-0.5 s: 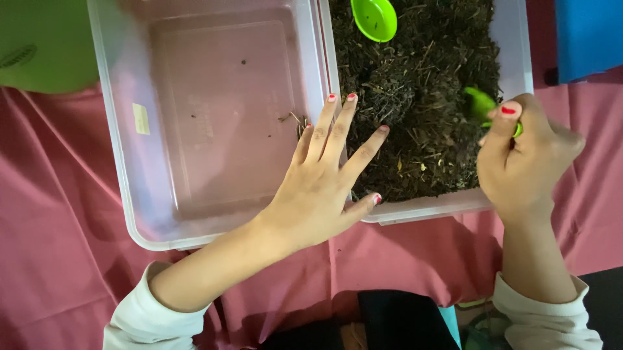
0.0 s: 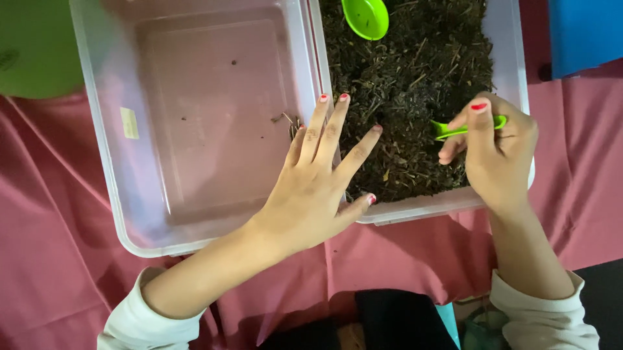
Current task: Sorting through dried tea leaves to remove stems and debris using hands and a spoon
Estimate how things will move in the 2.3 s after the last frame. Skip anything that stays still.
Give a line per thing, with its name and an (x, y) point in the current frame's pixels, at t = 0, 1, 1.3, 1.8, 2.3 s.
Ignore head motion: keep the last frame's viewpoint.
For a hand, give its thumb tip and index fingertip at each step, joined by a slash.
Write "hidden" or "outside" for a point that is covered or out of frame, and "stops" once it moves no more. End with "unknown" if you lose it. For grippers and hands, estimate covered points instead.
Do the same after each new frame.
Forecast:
green plastic spoon: (443, 129) (472, 114) (477, 104) (474, 104) (480, 92)
right hand: (475, 97)/(454, 134) (560, 88)/(498, 116) (547, 96)/(493, 112) (511, 128)/(490, 124) (509, 134)/(494, 116)

